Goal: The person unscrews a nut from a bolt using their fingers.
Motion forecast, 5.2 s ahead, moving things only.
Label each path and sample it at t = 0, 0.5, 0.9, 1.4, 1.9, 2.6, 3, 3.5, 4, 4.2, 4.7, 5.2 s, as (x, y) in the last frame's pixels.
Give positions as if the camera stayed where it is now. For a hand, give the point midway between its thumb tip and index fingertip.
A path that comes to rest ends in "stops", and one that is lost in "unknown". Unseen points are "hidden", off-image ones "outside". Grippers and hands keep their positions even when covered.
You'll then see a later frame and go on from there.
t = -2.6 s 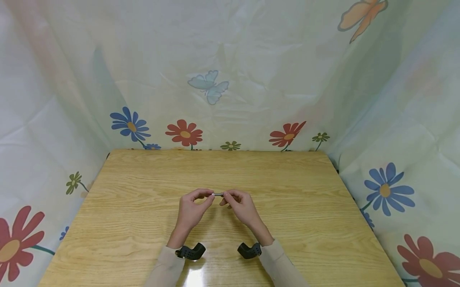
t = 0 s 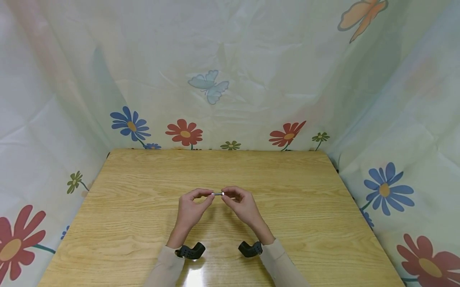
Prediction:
small silver bolt: (217, 194) (216, 192) (215, 192) (214, 194) (215, 199) (216, 203) stops
small silver nut: (223, 194) (223, 191) (224, 192) (224, 194) (223, 198) (221, 202) stops
left hand: (224, 194) (223, 193) (223, 193) (223, 196) (223, 200) (223, 204) stops
right hand: (231, 194) (233, 192) (234, 192) (236, 194) (232, 199) (230, 204) stops

